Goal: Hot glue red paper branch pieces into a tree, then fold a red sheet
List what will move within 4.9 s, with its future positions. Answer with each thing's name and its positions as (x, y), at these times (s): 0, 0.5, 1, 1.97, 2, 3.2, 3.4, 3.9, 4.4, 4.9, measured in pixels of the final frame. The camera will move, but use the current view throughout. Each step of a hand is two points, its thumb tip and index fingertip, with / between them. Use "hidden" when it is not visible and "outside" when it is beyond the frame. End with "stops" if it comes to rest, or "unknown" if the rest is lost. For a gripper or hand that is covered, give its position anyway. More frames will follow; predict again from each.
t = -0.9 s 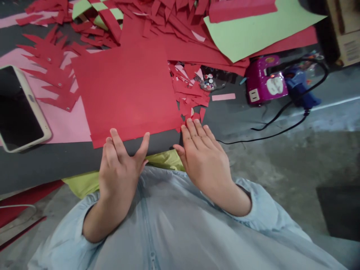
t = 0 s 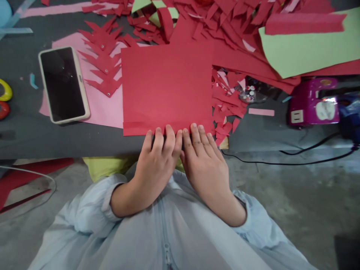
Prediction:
large red paper sheet: (168, 90) (166, 90) (166, 87) (167, 91) (167, 91) (166, 88) (166, 87) (168, 84) (174, 83) (176, 82)
left hand: (173, 151)/(180, 133) (163, 152)/(165, 132) (158, 150)/(164, 131) (155, 151)/(164, 134) (155, 151)/(164, 134) (158, 149)/(166, 128) (158, 150)/(164, 128) (157, 153)/(163, 127) (161, 149)/(164, 125) (165, 147)/(167, 124)
right hand: (181, 150)/(184, 131) (176, 150)/(184, 129) (176, 149)/(184, 129) (199, 121)/(207, 124) (198, 121)/(208, 124) (199, 115)/(208, 122) (204, 115)/(213, 117) (197, 142)/(199, 128) (201, 143)/(209, 129) (207, 145)/(210, 130)

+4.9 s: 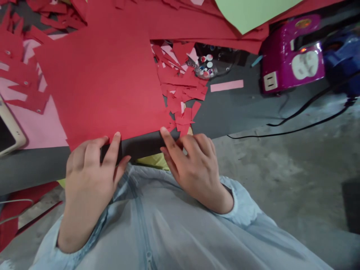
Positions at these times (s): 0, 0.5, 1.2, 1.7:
large red paper sheet: (106, 85) (104, 86) (102, 90) (100, 90)
right hand: (164, 148)/(166, 130) (174, 145)/(175, 131) (162, 151)/(163, 142) (162, 151)/(162, 142)

